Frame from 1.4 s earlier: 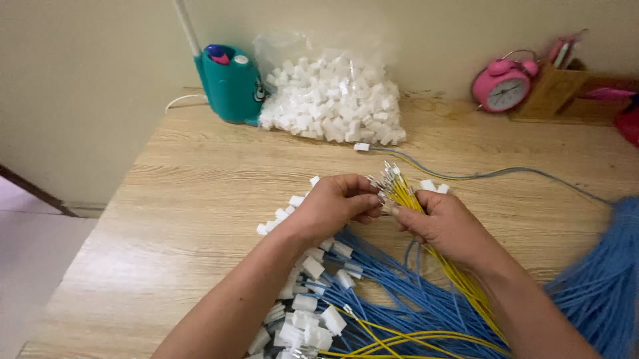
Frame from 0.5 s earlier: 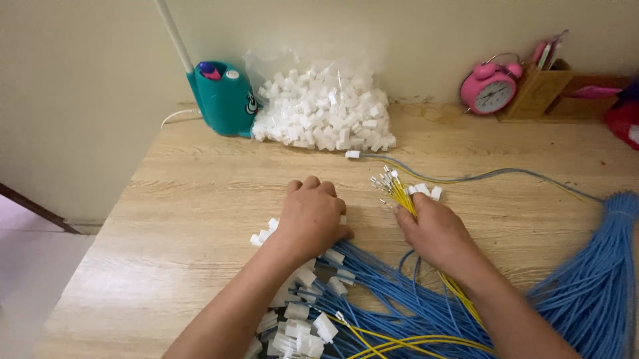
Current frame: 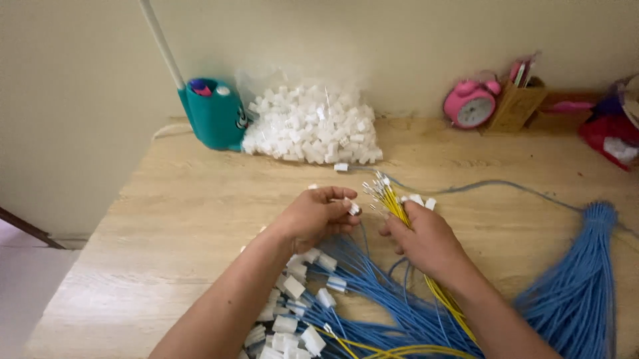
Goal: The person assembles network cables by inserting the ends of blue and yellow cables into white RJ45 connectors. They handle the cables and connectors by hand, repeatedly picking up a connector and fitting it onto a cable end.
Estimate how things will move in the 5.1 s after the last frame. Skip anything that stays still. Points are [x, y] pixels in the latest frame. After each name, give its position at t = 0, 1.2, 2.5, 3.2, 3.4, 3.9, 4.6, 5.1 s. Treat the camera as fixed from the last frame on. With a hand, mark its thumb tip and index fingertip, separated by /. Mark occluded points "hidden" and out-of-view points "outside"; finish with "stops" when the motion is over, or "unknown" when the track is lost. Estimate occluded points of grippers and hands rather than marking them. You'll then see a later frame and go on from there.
blue cable with white connector: [354, 209] [358, 213] [365, 216] [367, 212] [370, 211] [380, 213] [382, 210] hidden
left hand: [349, 203]/[354, 197] [352, 206]/[357, 205] [361, 208]/[359, 208] [363, 211]/[366, 206] [365, 212]/[367, 205] [293, 172]/[303, 168] [352, 217]/[347, 199] [368, 195]/[361, 206]
right hand: [386, 218]/[387, 231] [373, 217]/[395, 233] [375, 222]/[392, 234] [384, 222]/[392, 233] [388, 213]/[386, 225] [380, 218]/[390, 232] stops

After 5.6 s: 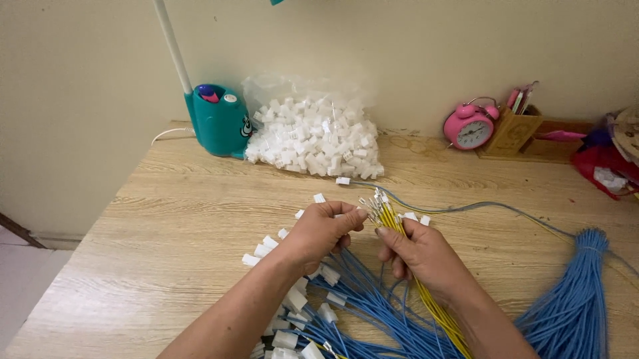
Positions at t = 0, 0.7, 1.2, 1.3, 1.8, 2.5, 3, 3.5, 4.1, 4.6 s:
bundle of yellow cables: [418, 283] [417, 279] [420, 278] [420, 278] [418, 282] [421, 283] [422, 286] [417, 283] [429, 275] [409, 286]
blue cable with white connector: [342, 223] [342, 224] [350, 212] [353, 210] [357, 214] [362, 218] [364, 220] [365, 223] [370, 221] [360, 218]
left hand: [365, 212]/[364, 219] [366, 216]/[365, 220] [364, 217]/[369, 207] [360, 215]/[368, 204] [355, 218]/[361, 202] [357, 219]/[366, 205] [358, 220]/[366, 207] [360, 222]/[367, 213] stops
right hand: [380, 231]/[386, 248] [391, 223]/[384, 226] [383, 229]/[395, 234] [385, 227]/[401, 238] [382, 229]/[374, 234] [383, 232]/[389, 232] [385, 236]/[387, 236] [383, 235]/[381, 239] [393, 228]/[401, 243] [369, 242]/[365, 245]

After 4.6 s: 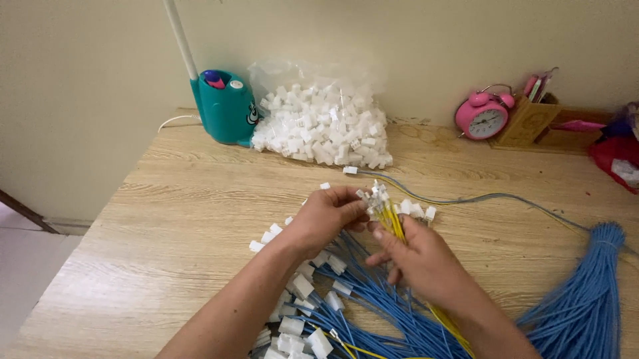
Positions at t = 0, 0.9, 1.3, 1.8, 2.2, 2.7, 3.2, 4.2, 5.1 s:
bundle of yellow cables: [417, 277] [425, 280] [421, 274] [432, 258] [419, 271] [429, 275] [427, 277] [433, 277] [427, 275]
blue cable with white connector: hidden [339, 185] [338, 188] [359, 199] [362, 219] [355, 216] [351, 214] [366, 193] [370, 199]
left hand: [366, 205]/[374, 204] [334, 192]/[324, 200] [345, 190]/[341, 189] [380, 179]/[373, 184] [385, 212]/[380, 217] [377, 211]/[371, 218] [363, 196]/[376, 194] [366, 202]/[369, 182] [368, 204]/[372, 187]
right hand: [377, 232]/[373, 235] [389, 222]/[386, 227] [389, 219]/[390, 223] [408, 218]/[411, 240] [388, 227]/[389, 245] [399, 217]/[397, 228] [399, 219]/[407, 231] [399, 223]/[405, 242] [397, 219]/[403, 237]

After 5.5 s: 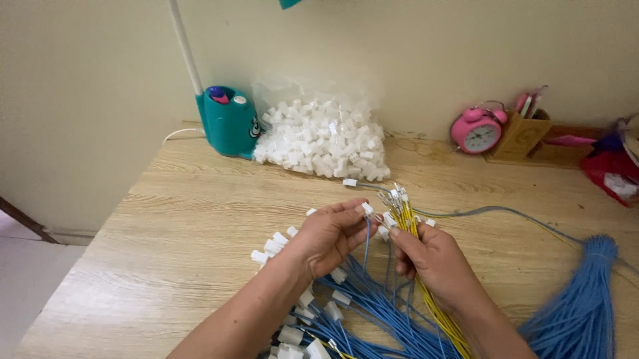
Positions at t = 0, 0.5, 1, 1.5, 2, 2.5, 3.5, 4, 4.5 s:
bundle of yellow cables: [421, 283] [423, 287] [429, 286] [431, 287] [435, 296] [436, 294] [422, 295] [429, 290] [470, 293]
blue cable with white connector: [367, 209] [368, 211] [372, 209] [380, 217] [371, 213] [400, 233] hidden hidden hidden
blue cable with white connector: hidden hidden hidden hidden hidden hidden [331, 219] [356, 211] [327, 230]
left hand: [362, 212]/[365, 201] [365, 214]/[365, 203] [368, 212]/[369, 202] [378, 223]/[376, 210] [373, 218]/[365, 205] [333, 220]/[324, 208] [339, 229]/[330, 214] [358, 223]/[360, 200] [321, 238]/[331, 222]
right hand: [394, 231]/[401, 250] [393, 234]/[394, 242] [392, 233]/[404, 249] [393, 231]/[402, 247] [388, 236]/[384, 249] [410, 232]/[417, 239] [378, 240]/[373, 252] [400, 229]/[396, 236] [464, 224]/[450, 233]

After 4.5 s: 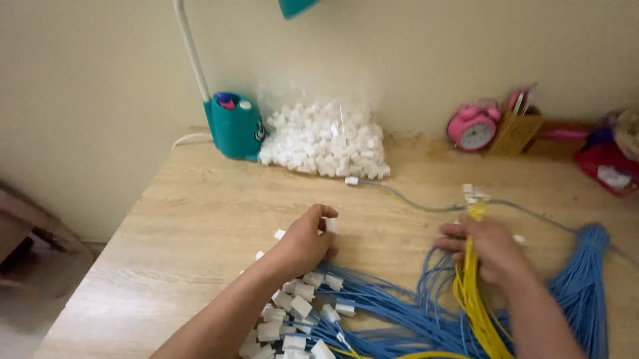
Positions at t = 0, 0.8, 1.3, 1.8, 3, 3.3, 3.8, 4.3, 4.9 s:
bundle of yellow cables: [469, 283] [426, 274] [424, 272] [429, 270] stops
blue cable with white connector: [330, 225] [347, 213] [346, 209] [350, 201] [365, 205] [367, 206] [368, 206] [371, 210] [377, 216]
left hand: [326, 233]/[335, 218] [362, 203]/[364, 205] [368, 210]/[368, 215] [361, 199]/[368, 194] [362, 206]/[370, 195] [362, 204]/[371, 196] [366, 204]/[371, 199] [370, 207]/[374, 203] [379, 214]/[380, 209]
right hand: [461, 217]/[448, 227] [389, 220]/[394, 240] [391, 225]/[388, 239] [390, 220]/[398, 231] [395, 220]/[409, 234] [392, 220]/[400, 231] [394, 222]/[402, 228] [396, 218]/[402, 228] [393, 224]/[399, 236]

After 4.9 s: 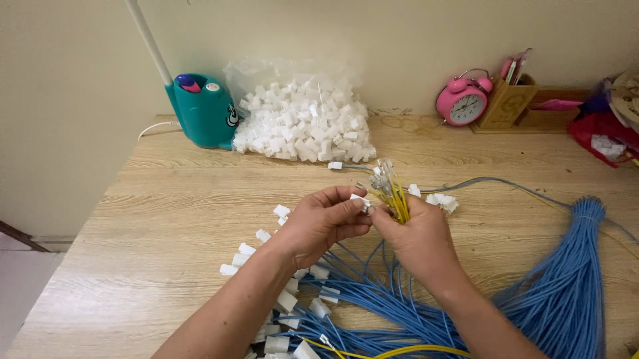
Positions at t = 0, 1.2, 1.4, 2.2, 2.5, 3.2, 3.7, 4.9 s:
bundle of yellow cables: [421, 259] [424, 273] [424, 266] [416, 259] [420, 264] [427, 260] [426, 261] [429, 265]
left hand: [363, 202]/[365, 195] [322, 189]/[325, 174] [312, 214]/[305, 195] [353, 193]/[357, 189] [349, 190]/[350, 193] [343, 193]/[356, 182] [345, 196]/[355, 181] [348, 205]/[357, 187]
right hand: [378, 211]/[385, 224] [381, 207]/[385, 212] [390, 199]/[388, 208] [376, 212]/[390, 232] [377, 215]/[389, 231] [385, 206]/[391, 211] stops

